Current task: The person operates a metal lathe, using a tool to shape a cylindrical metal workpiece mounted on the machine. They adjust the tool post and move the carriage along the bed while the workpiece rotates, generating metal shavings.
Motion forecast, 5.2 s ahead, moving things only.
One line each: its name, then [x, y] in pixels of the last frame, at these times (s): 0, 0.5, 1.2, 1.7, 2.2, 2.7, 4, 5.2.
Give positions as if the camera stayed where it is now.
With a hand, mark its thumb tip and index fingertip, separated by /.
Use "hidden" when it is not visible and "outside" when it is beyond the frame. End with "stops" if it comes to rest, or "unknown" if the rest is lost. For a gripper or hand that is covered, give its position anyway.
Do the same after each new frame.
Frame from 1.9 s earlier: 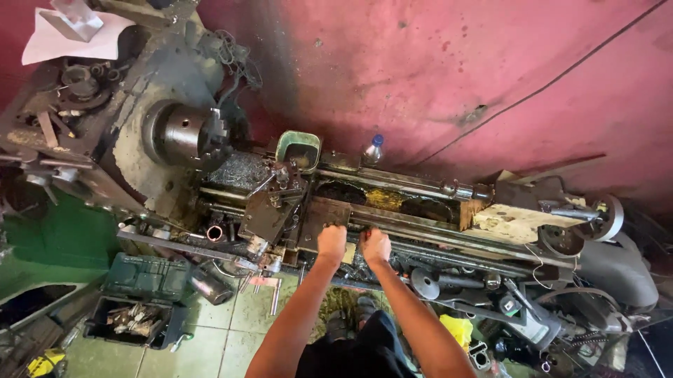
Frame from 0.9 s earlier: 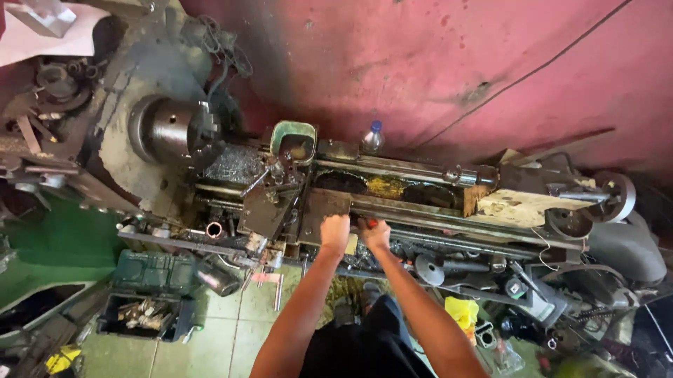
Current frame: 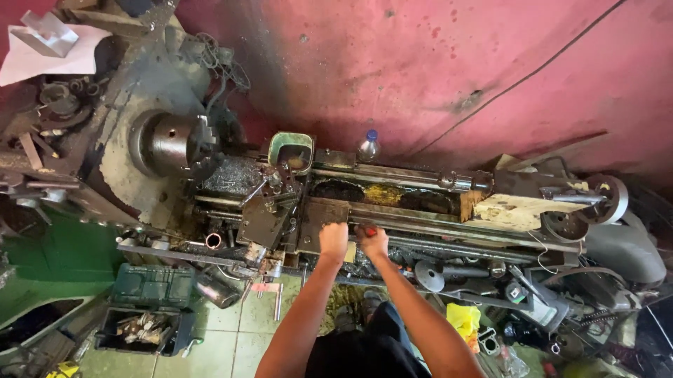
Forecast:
small brush with red-orange handle: [366, 231] [364, 232] [384, 231] [397, 218] [390, 222] [384, 224] [387, 232] [385, 236]
right hand: [355, 229]/[359, 232] [352, 230]/[355, 228] [378, 233]/[381, 238] [389, 217]/[393, 217] [381, 219]/[381, 219] [375, 224]/[377, 223] [377, 230]/[380, 232] [382, 239]/[386, 242]

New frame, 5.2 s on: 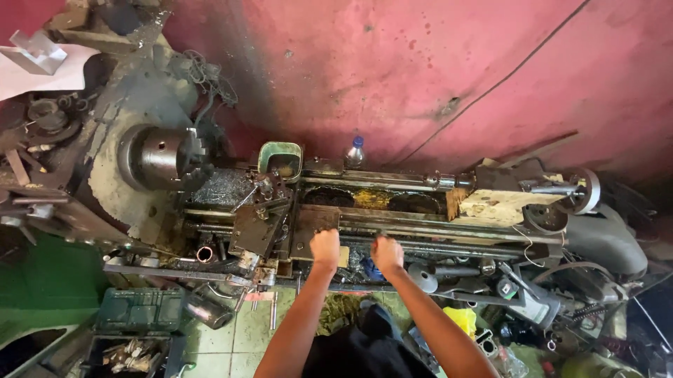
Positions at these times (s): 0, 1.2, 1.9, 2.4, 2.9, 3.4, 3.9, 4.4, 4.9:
small brush with red-orange handle: [375, 242] [382, 244] [401, 240] [398, 242] [399, 243] [406, 245] [444, 251] [437, 248] [440, 232]
left hand: [331, 236]/[335, 242] [331, 240]/[334, 245] [331, 240]/[334, 245] [330, 240]/[334, 246] [331, 241]/[334, 248] [331, 242]/[333, 247] [331, 242]/[335, 247] [352, 244]/[356, 251] [408, 215]/[409, 214]
right hand: [373, 245]/[377, 248] [371, 241]/[376, 243] [397, 238]/[399, 246] [394, 242]/[398, 249] [391, 244]/[395, 251] [403, 247]/[405, 251] [436, 248]/[439, 254] [434, 246]/[435, 252] [433, 240]/[432, 244]

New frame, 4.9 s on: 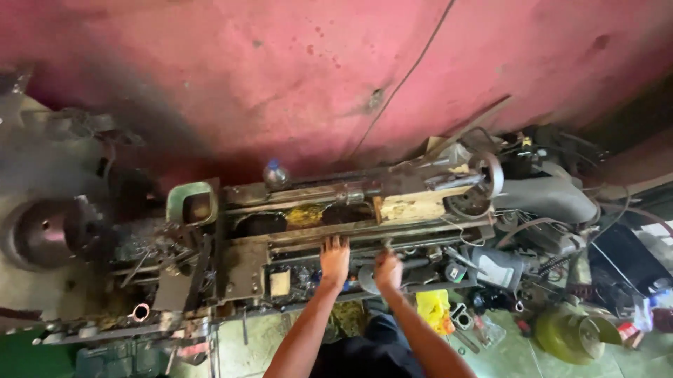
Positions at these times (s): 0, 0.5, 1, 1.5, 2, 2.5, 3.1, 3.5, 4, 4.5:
small brush with red-orange handle: [387, 248] [421, 255] [421, 252] [415, 250] [420, 252] [416, 259] [429, 257] [424, 255] [429, 255] [424, 254]
left hand: [343, 241]/[345, 239] [361, 242]/[356, 236] [361, 220]/[359, 196] [365, 209]/[368, 203] stops
right hand: [381, 258]/[381, 261] [413, 256]/[414, 254] [413, 250]/[415, 249] [407, 247]/[410, 254] [411, 249]/[417, 258] [409, 255]/[409, 253] [421, 254]/[422, 250] [417, 253]/[420, 260] [421, 252]/[425, 261] [418, 253]/[419, 253]

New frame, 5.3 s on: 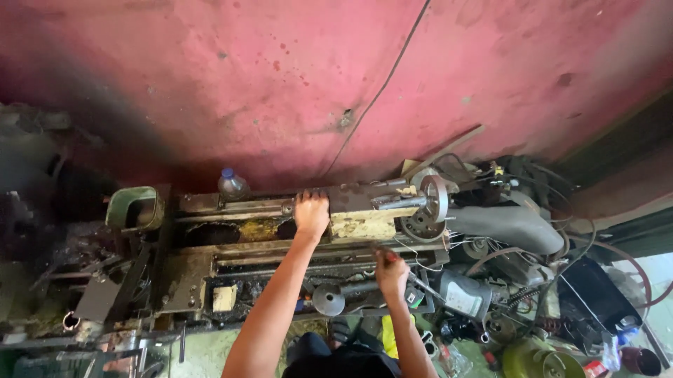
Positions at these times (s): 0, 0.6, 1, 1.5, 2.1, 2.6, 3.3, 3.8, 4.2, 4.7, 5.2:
left hand: [321, 204]/[322, 198] [320, 203]/[321, 199] [319, 203]/[321, 200] [320, 204]/[321, 199] [321, 204]/[322, 200] [321, 204]/[323, 200] [323, 204]/[323, 198] [318, 212]/[320, 193] [311, 212]/[312, 205] [310, 205]/[311, 194] [311, 217]/[313, 200]

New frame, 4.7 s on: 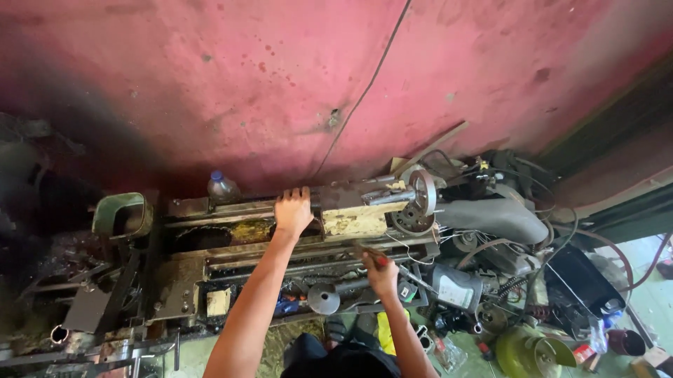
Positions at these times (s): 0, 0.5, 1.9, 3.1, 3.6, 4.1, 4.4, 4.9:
small brush with red-orange handle: [372, 255] [375, 248] [370, 248] [370, 250] [368, 250] [352, 251] [364, 249] [358, 247]
right hand: [364, 252]/[367, 251] [369, 246]/[370, 246] [363, 247]/[364, 247] [360, 250]/[364, 253] [360, 247]/[363, 254] [341, 250]/[345, 256] [359, 249]/[361, 248] [350, 246]/[354, 251]

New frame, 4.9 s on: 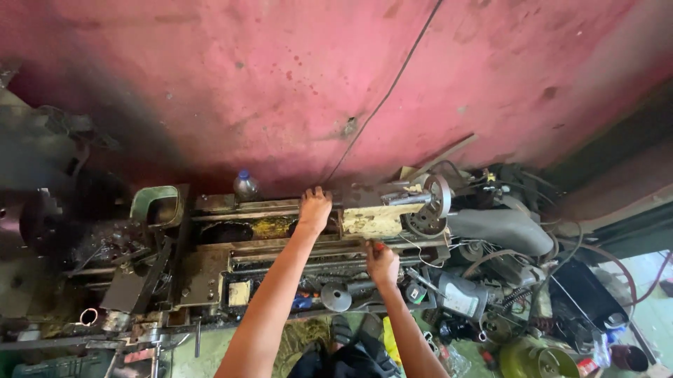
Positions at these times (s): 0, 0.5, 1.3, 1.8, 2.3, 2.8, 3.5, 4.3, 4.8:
small brush with red-orange handle: [374, 246] [372, 249] [377, 246] [369, 246] [373, 249] [366, 249] [352, 248] [334, 246] [329, 244]
right hand: [367, 244]/[370, 250] [365, 246]/[369, 248] [369, 241]/[376, 249] [357, 245]/[366, 247] [364, 244]/[371, 248] [359, 248]/[364, 245] [343, 247]/[348, 245] [328, 245]/[333, 249] [323, 248]/[330, 252]

